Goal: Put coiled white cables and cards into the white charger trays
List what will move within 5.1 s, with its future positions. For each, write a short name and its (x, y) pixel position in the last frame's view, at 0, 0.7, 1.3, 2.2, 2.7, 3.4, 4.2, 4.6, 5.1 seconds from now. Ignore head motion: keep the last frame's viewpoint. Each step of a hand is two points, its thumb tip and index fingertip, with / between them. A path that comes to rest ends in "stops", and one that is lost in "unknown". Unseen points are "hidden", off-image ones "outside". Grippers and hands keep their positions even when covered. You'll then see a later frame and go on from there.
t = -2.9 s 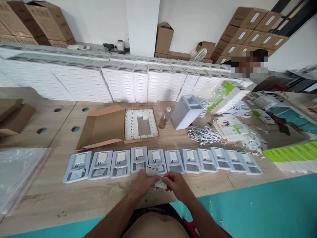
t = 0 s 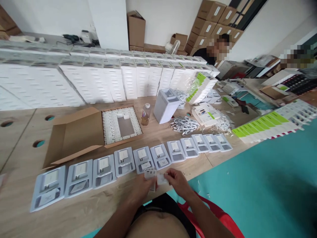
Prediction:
stack of white cards: (151, 178) (175, 165) (186, 162) (187, 162) (184, 160) (195, 162) (210, 153) (207, 154) (213, 150)
white printed card: (162, 178) (180, 156) stops
white printed card: hidden hidden (191, 159) (195, 152) (191, 152) stops
white printed card: hidden hidden hidden hidden hidden (203, 164) (212, 152) (204, 147) (205, 146)
left hand: (157, 178)/(156, 180) (179, 160)/(174, 160) (190, 155)/(188, 156) (190, 158)/(189, 159) (188, 156)/(183, 156) (201, 158)/(201, 160) (213, 151)/(211, 153) (208, 150)/(208, 153) (214, 147)/(215, 153)
right hand: (166, 172)/(167, 175) (185, 154)/(185, 155) (197, 159)/(194, 159) (197, 150)/(196, 151) (196, 149)/(197, 150) (206, 164)/(203, 164) (213, 149)/(211, 151) (206, 146)/(204, 144) (216, 148)/(210, 148)

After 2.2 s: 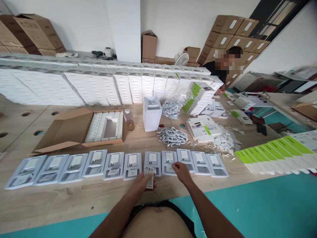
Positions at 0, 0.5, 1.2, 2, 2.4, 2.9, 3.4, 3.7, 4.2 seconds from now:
stack of white cards: (149, 178) (146, 175) (152, 179) (182, 173) (177, 174) (182, 171) (189, 174) (193, 178) (203, 168)
white printed card: hidden hidden (161, 184) (189, 173) (185, 166) stops
left hand: (153, 174)/(154, 175) (150, 172)/(149, 170) (158, 176)/(162, 179) (186, 172)/(185, 174) (179, 169)/(181, 173) (184, 167)/(185, 174) (191, 171)/(191, 177) (194, 172)/(193, 180) (193, 171)/(189, 172)
right hand: (171, 166)/(171, 168) (170, 166)/(171, 168) (166, 185)/(162, 184) (191, 169)/(190, 172) (189, 164)/(187, 162) (185, 168)/(181, 167) (194, 169)/(189, 170) (194, 173)/(194, 178) (207, 167)/(207, 166)

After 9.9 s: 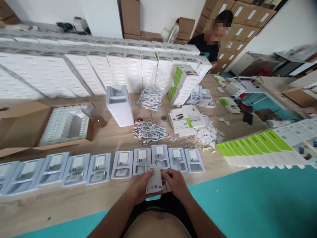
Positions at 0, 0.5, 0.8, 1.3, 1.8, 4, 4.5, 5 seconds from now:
small bunch of white cards: (154, 180) (160, 179) (160, 176) (160, 176) (166, 178) hidden hidden hidden
white printed card: hidden (172, 169) (170, 175) (171, 181) (174, 187) (198, 168) stops
left hand: (153, 169)/(158, 171) (163, 173)/(164, 170) (170, 176)/(168, 173) (174, 179)/(170, 175) (173, 183)/(170, 186) (144, 181)/(145, 179) (138, 192)/(139, 188) (136, 192)/(139, 188)
right hand: (161, 171)/(160, 177) (176, 166)/(175, 166) (174, 174)/(172, 171) (178, 176)/(172, 176) (180, 180)/(179, 182) unknown

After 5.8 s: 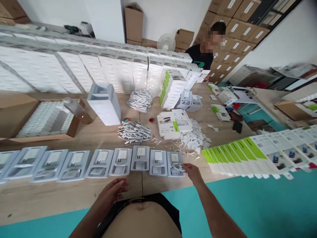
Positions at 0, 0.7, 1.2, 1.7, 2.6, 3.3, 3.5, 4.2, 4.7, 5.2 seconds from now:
coiled white cable: (178, 167) (175, 173) (173, 177) stops
coiled white cable: hidden hidden (147, 139) (144, 138) (142, 153) (134, 158) (138, 159) (137, 160) (139, 161) (136, 166)
coiled white cable: hidden hidden hidden hidden (126, 156) (118, 157) (122, 158) (123, 159) (123, 161) (123, 169)
left hand: (124, 180)/(126, 179) (126, 179)/(128, 178) (112, 178)/(117, 176) (116, 173)/(121, 171) (128, 154)/(132, 151) (132, 161)/(126, 157) (133, 162)/(131, 159) (135, 161)/(133, 161) (135, 162)/(134, 161) (135, 170)/(134, 169)
right hand: (181, 165)/(181, 166) (176, 179)/(172, 175) (151, 140)/(149, 139) (148, 137)/(149, 138) (148, 145)/(149, 150) (144, 155)/(144, 146) (145, 152)/(148, 150) (145, 156)/(145, 160) (141, 159)/(141, 162) (144, 162)/(142, 161)

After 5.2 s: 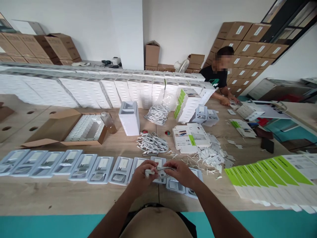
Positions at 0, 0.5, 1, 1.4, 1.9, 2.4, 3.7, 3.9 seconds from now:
coiled white cable: (159, 171) (159, 172) (158, 169) (160, 171) (162, 179) (178, 173) (173, 184) (173, 184)
coiled white cable: (148, 173) (148, 166) (146, 165) (147, 166) (153, 169) (149, 168) (159, 172) (158, 174)
left hand: (158, 175)/(157, 174) (154, 174)/(152, 173) (155, 170)/(152, 170) (158, 172)/(153, 172) (161, 178)/(158, 175) (158, 172)/(154, 173) (159, 178)/(158, 175) (154, 169)/(154, 180)
right hand: (165, 170)/(163, 169) (166, 167)/(165, 169) (160, 163)/(161, 167) (162, 170)/(164, 165) (168, 175)/(169, 173) (184, 173)/(183, 173) (160, 167)/(162, 167) (163, 166)/(164, 161)

